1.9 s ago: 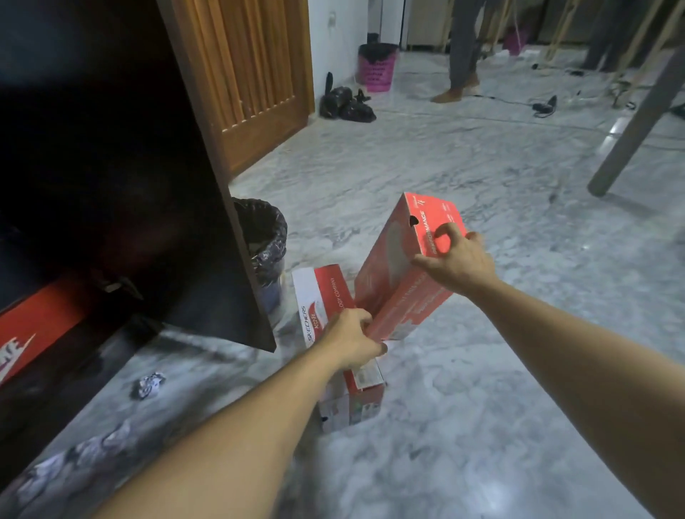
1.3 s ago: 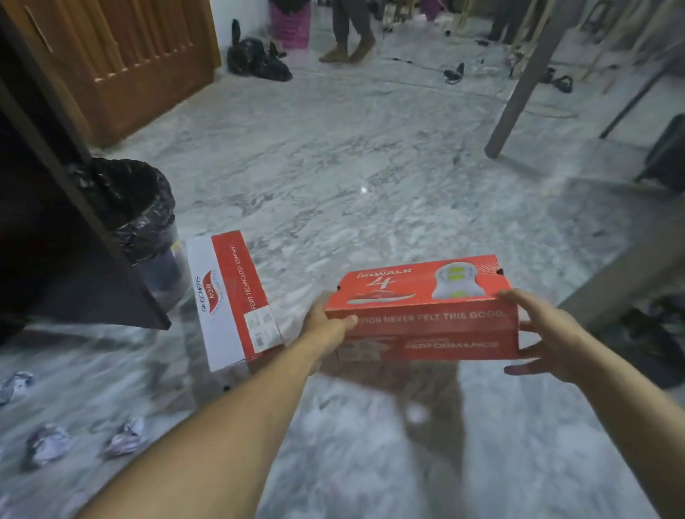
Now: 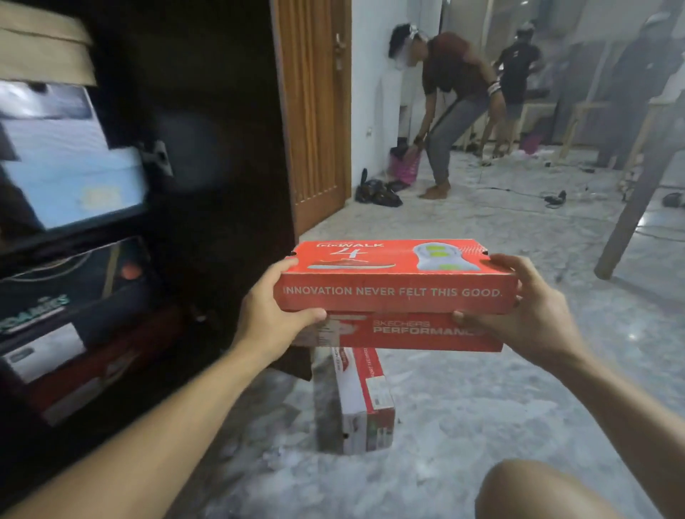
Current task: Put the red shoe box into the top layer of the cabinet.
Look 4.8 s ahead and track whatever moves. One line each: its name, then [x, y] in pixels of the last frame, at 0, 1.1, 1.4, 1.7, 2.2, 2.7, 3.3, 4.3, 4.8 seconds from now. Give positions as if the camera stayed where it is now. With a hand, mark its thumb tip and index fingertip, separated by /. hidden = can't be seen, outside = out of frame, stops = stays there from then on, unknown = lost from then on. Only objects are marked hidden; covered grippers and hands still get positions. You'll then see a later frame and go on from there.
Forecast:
red Skechers GoWalk shoe box: [396, 294] outside outside outside outside outside stops
red and white Skechers shoe box: [362, 396] [362, 396] [362, 396] [362, 396] [362, 396] [362, 396] [362, 396] [352, 367] [390, 432]
left hand: [327, 311]/[302, 260] outside unknown
right hand: [453, 322]/[484, 261] outside outside outside outside outside [208, 213]/[226, 206] [340, 411]/[364, 381] [439, 435]/[431, 419]

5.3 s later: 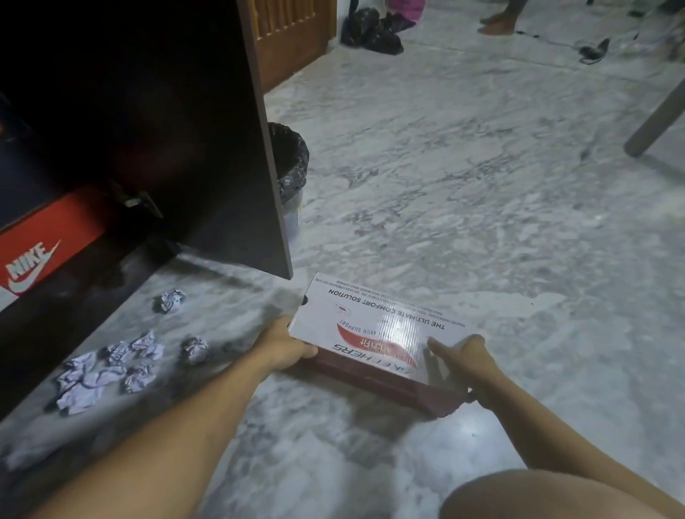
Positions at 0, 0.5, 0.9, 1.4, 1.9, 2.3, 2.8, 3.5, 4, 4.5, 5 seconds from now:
red and white Skechers shoe box: [383, 345] [358, 323] [206, 284] hidden hidden hidden hidden hidden hidden hidden hidden
left hand: [312, 355]/[311, 332] [273, 320]/[249, 257] [76, 295]/[37, 212] unknown
right hand: [426, 338]/[457, 349] [422, 320]/[439, 277] [356, 276]/[343, 192] unknown

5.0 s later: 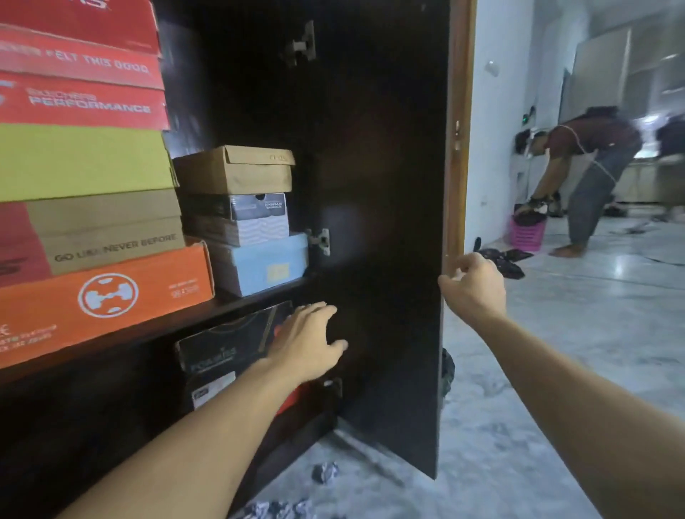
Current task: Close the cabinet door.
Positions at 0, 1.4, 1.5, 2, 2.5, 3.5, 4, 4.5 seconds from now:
dark wooden cabinet door: [383, 214] [301, 276] [292, 265] [263, 255] [254, 246] [236, 220] stops
left hand: [348, 339]/[334, 299] [302, 344]/[259, 310] [285, 338]/[232, 305] [246, 377]/[241, 328] [230, 374]/[213, 312] [176, 370]/[166, 313] outside unknown
right hand: [445, 277]/[455, 265] [290, 276]/[307, 271] [276, 275]/[299, 254] [236, 271]/[241, 197] [210, 264]/[216, 198] [156, 263]/[169, 214] outside unknown

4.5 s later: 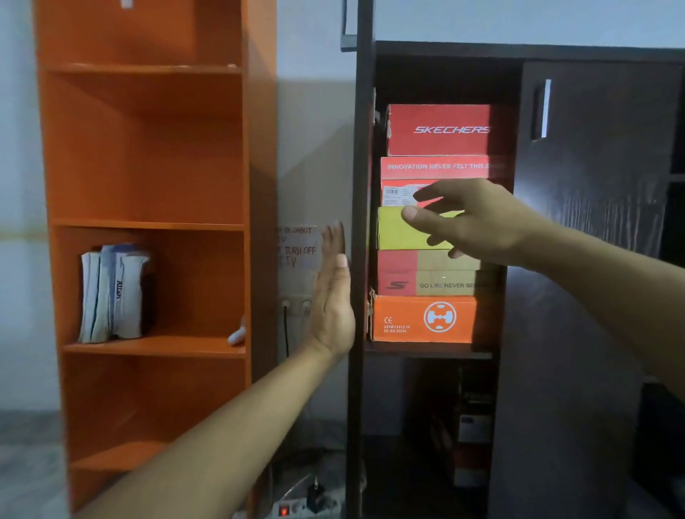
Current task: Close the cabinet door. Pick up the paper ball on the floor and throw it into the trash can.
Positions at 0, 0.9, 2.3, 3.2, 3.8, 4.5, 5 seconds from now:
dark wooden cabinet door: [362, 268] [433, 269] [412, 264] [444, 459] stops
left hand: [343, 257]/[336, 228] [489, 348]/[474, 260] [429, 334]/[449, 277] outside/[635, 463] outside outside outside
right hand: [402, 207]/[413, 194] [532, 284]/[538, 289] [494, 332]/[493, 281] outside outside outside outside

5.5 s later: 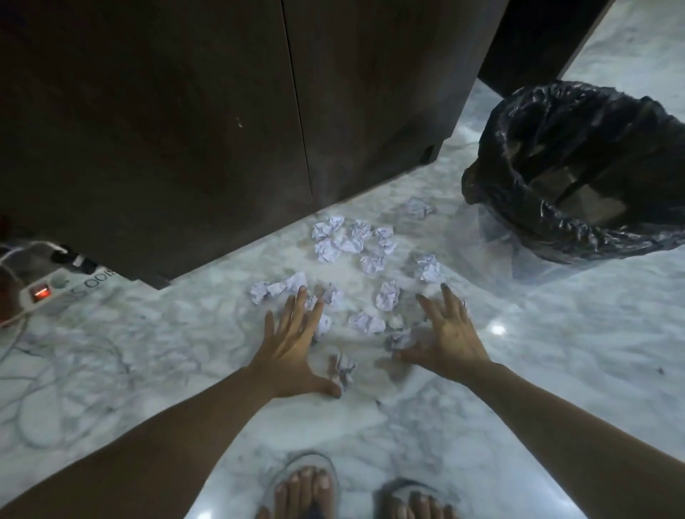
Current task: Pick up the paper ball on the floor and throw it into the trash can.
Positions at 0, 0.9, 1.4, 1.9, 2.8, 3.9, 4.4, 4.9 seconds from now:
handful of crumpled paper balls: [321, 318] [321, 318] [335, 309] [335, 320] [433, 189] hidden hidden hidden
handful of crumpled paper balls: [399, 338] [396, 314] [395, 309] [391, 319] [525, 171] hidden hidden hidden
handful of crumpled paper balls: [276, 288] [276, 288] [276, 288] [276, 288] [276, 288] [276, 288] [276, 288] [309, 262]
left hand: [346, 392]/[319, 293] [362, 371]/[330, 288] [367, 359]/[351, 301] [341, 349]/[341, 331] [427, 210]/[434, 187] [493, 158]/[476, 122] [367, 299]/[302, 242] [353, 302]/[294, 251]
right hand: [391, 356]/[419, 293] [379, 342]/[396, 287] [375, 336]/[378, 299] [386, 335]/[386, 318] [518, 188]/[527, 169] [586, 167]/[591, 145] [410, 276]/[423, 252] [366, 293]/[383, 238]

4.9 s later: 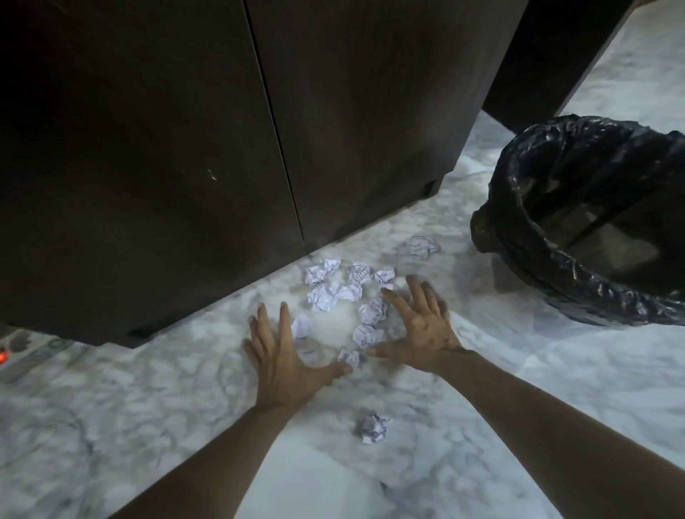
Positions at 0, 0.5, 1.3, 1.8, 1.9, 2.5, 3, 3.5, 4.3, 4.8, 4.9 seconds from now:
handful of crumpled paper balls: [298, 329] [311, 326] [356, 298] outside outside hidden hidden hidden hidden hidden hidden
handful of crumpled paper balls: [370, 322] [382, 332] [417, 309] outside outside hidden hidden hidden hidden hidden hidden
handful of crumpled paper balls: [322, 284] [322, 284] [322, 284] [322, 284] [322, 284] [322, 284] [322, 284] [322, 284] [331, 274] [318, 309] [318, 315]
handful of crumpled paper balls: [354, 280] [354, 280] [354, 280] [354, 280] [354, 280] [354, 280] [354, 280] [354, 280] [367, 276] [363, 287] [367, 304]
left hand: [351, 366]/[285, 302] [346, 354]/[335, 340] [360, 298]/[351, 296] [628, 169]/[602, 165] [653, 168]/[625, 156] [459, 296]/[421, 261] [407, 427]/[376, 366] [349, 326]/[311, 294] [356, 294]/[350, 267] [317, 312]/[314, 304] [317, 319]/[312, 313]
right hand: [366, 350]/[383, 284] [374, 349]/[381, 310] [404, 326]/[410, 292] outside outside [555, 235]/[563, 222] [414, 320]/[416, 305] [392, 319]/[421, 275] [369, 279]/[368, 257] [349, 326]/[348, 292] [355, 331]/[356, 307]

